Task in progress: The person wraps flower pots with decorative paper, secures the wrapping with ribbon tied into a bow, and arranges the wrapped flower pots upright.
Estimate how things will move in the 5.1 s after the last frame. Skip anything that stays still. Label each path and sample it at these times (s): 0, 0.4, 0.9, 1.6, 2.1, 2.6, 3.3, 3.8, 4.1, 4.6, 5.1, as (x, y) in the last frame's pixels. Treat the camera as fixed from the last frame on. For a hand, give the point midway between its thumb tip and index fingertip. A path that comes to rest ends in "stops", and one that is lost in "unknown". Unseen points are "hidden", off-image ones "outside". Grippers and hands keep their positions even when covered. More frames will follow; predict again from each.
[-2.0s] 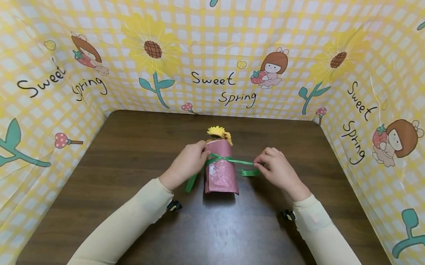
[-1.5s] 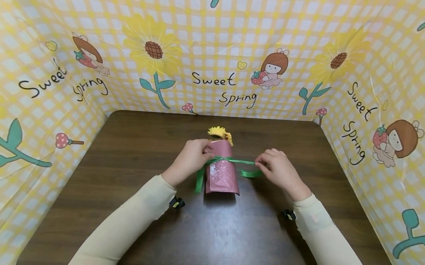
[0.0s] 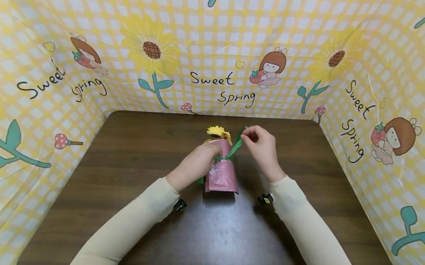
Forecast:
green ribbon: (226, 157) (224, 153) (223, 150) (216, 156) (214, 156) (214, 154) (212, 154) (216, 155) (221, 159) stops
left hand: (209, 156) (210, 159) (211, 157) (207, 144) (207, 142) (203, 145) (198, 143) (209, 145) (213, 163) (205, 157) (215, 150)
right hand: (234, 135) (211, 124) (209, 137) (209, 148) (208, 148) (214, 149) stops

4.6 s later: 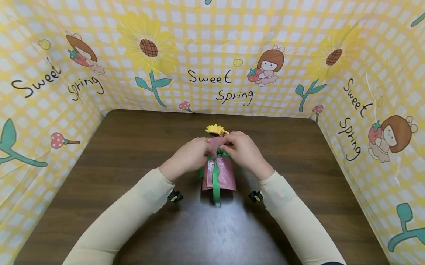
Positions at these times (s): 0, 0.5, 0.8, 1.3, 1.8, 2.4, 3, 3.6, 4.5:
left hand: (203, 156) (213, 149) (217, 147) (213, 151) (211, 151) (214, 151) (214, 150) stops

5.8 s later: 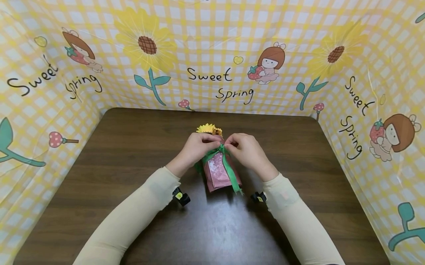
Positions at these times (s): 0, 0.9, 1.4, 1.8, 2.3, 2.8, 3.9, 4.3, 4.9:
left hand: (214, 141) (210, 143) (208, 143) (205, 145) (204, 144) (202, 144) (195, 148) (193, 150) (190, 153)
right hand: (218, 146) (222, 143) (223, 142) (221, 141) (222, 142) (224, 139) (229, 144) (231, 146) (232, 148)

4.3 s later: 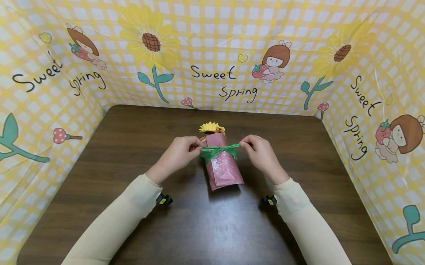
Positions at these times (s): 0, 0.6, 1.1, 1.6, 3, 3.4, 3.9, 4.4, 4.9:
sunflower pot wrapped in pink paper: (220, 158) (220, 158) (220, 158) (220, 158) (220, 159) (220, 152) (221, 143) (222, 144) (221, 147)
green ribbon: (221, 149) (220, 151) (220, 151) (222, 151) (221, 150) (223, 147) (223, 150) (218, 157) (216, 161)
left hand: (196, 148) (193, 152) (192, 153) (195, 151) (206, 163) (205, 156) (205, 148) stops
right hand: (234, 144) (235, 147) (234, 147) (232, 144) (222, 158) (222, 151) (224, 143) (222, 144) (220, 148)

